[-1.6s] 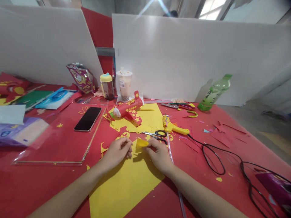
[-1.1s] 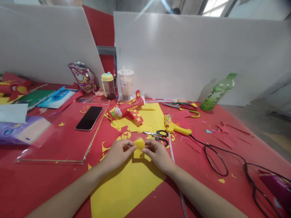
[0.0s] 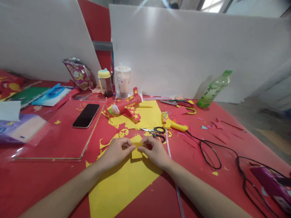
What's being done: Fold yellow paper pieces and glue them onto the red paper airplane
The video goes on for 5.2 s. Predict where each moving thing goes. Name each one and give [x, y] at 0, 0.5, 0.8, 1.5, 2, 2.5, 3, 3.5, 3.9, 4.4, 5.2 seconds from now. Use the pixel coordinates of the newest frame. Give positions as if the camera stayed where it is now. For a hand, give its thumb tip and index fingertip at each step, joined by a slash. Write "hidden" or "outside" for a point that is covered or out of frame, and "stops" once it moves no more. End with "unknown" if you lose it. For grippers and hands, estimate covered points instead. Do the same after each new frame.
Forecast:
left hand: [135, 146]/[131, 152] [136, 146]/[131, 152] [133, 141]/[130, 147] [131, 147]/[136, 154] [128, 141]/[131, 148] [131, 138]/[131, 143] [134, 142]/[134, 149] [133, 139]/[135, 145] [130, 135]/[133, 139] [133, 140]/[136, 143] [133, 144]/[136, 150]
right hand: [139, 147]/[142, 147] [141, 144]/[146, 155] [141, 145]/[142, 149] [141, 151]/[142, 160] [139, 147]/[137, 149] [140, 143]/[142, 150] [139, 144]/[141, 151] [142, 142]/[140, 147] [142, 142]/[142, 143] [139, 145]/[137, 142] [143, 147]/[141, 148]

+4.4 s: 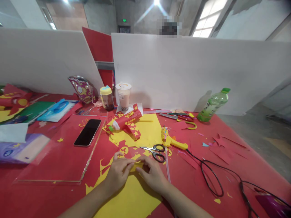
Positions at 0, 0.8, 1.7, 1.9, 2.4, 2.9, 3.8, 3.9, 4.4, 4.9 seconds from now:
small yellow paper piece: [137, 165] [136, 173] [136, 175] [136, 175] [134, 173] [130, 167] [132, 166] [134, 163] [135, 168] [134, 166]
left hand: [133, 163]/[136, 165] [133, 167]/[135, 172] [134, 170]/[134, 176] [132, 169]/[133, 175] [129, 162]/[131, 163] [129, 159]/[128, 168] [127, 157]/[128, 163] [124, 153]/[126, 159] [133, 166]/[134, 168] [128, 162]/[130, 165]
right hand: [138, 168]/[136, 164] [143, 170]/[140, 172] [140, 173]/[139, 178] [143, 172]/[140, 177] [142, 172]/[139, 177] [143, 173]/[141, 177] [141, 165]/[140, 171] [142, 163]/[142, 170] [140, 165]/[140, 166] [142, 165]/[140, 170]

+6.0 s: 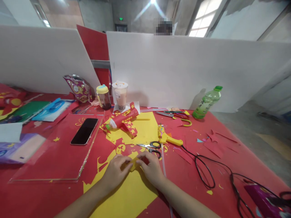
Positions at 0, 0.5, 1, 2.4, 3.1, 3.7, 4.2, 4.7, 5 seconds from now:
small yellow paper piece: [134, 164] [133, 166] [133, 169] [132, 166] [132, 169] [133, 171] [133, 171] [135, 166] [135, 166]
left hand: [131, 162]/[132, 164] [131, 162]/[131, 167] [136, 167]/[135, 166] [129, 157]/[125, 162] [124, 170]/[130, 168] [124, 173]/[129, 166] [124, 173]/[130, 163] [130, 175]/[132, 165] [132, 176]/[133, 165]
right hand: [139, 161]/[137, 160] [138, 161]/[138, 163] [139, 162]/[138, 166] [140, 157]/[140, 162] [137, 159]/[139, 165] stops

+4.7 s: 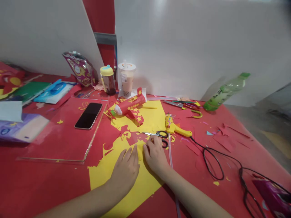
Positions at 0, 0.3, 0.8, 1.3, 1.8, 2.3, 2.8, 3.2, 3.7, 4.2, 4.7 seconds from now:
left hand: [136, 161]/[138, 152] [138, 162]/[138, 151] [140, 168]/[138, 157] [144, 173]/[138, 160] [144, 173]/[138, 162] [144, 172]/[138, 162] [131, 148]/[137, 156] [138, 151]/[136, 155] [139, 154]/[139, 150] [141, 153]/[140, 151] [141, 152]/[137, 152]
right hand: [147, 145]/[145, 150] [147, 146]/[145, 151] [148, 146]/[147, 153] [147, 150]/[150, 156] [149, 151]/[152, 158] [150, 149]/[152, 152] [151, 148]/[147, 151] [146, 155]/[143, 158] [143, 154]/[143, 156] [144, 151]/[145, 156] [141, 154]/[145, 157]

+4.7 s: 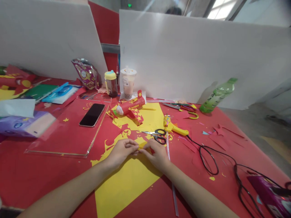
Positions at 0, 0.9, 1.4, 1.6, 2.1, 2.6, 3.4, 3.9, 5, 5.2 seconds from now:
small yellow paper piece: [142, 145] [141, 147] [141, 145] [141, 146] [141, 145] [141, 144] [141, 143] [142, 137] [145, 141] [145, 142]
left hand: [140, 146]/[137, 147] [140, 148]/[140, 148] [141, 146]/[139, 145] [142, 147]/[140, 148] [142, 146]/[140, 148] [142, 145]/[140, 146] [139, 143]/[139, 147] [138, 141]/[138, 147] [143, 150]/[142, 156] [143, 149]/[142, 156]
right hand: [141, 148]/[144, 151] [143, 147]/[145, 151] [144, 145]/[146, 149] [144, 146]/[145, 150] [144, 145]/[145, 148] [145, 145]/[146, 148] [144, 146]/[145, 150] [146, 143]/[149, 136] [142, 144]/[147, 149] [142, 144]/[148, 150]

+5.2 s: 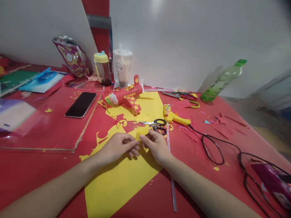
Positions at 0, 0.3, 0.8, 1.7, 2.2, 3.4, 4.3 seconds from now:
left hand: [141, 141]/[140, 148] [138, 141]/[139, 147] [135, 135]/[136, 142] [134, 141]/[134, 147] [138, 138]/[138, 145] [142, 140]/[140, 147] [141, 140]/[140, 147]
right hand: [139, 135]/[146, 142] [139, 134]/[147, 141] [140, 133]/[146, 140] [141, 133]/[146, 140] [139, 134]/[145, 141] [141, 135]/[143, 140] [140, 135]/[140, 141]

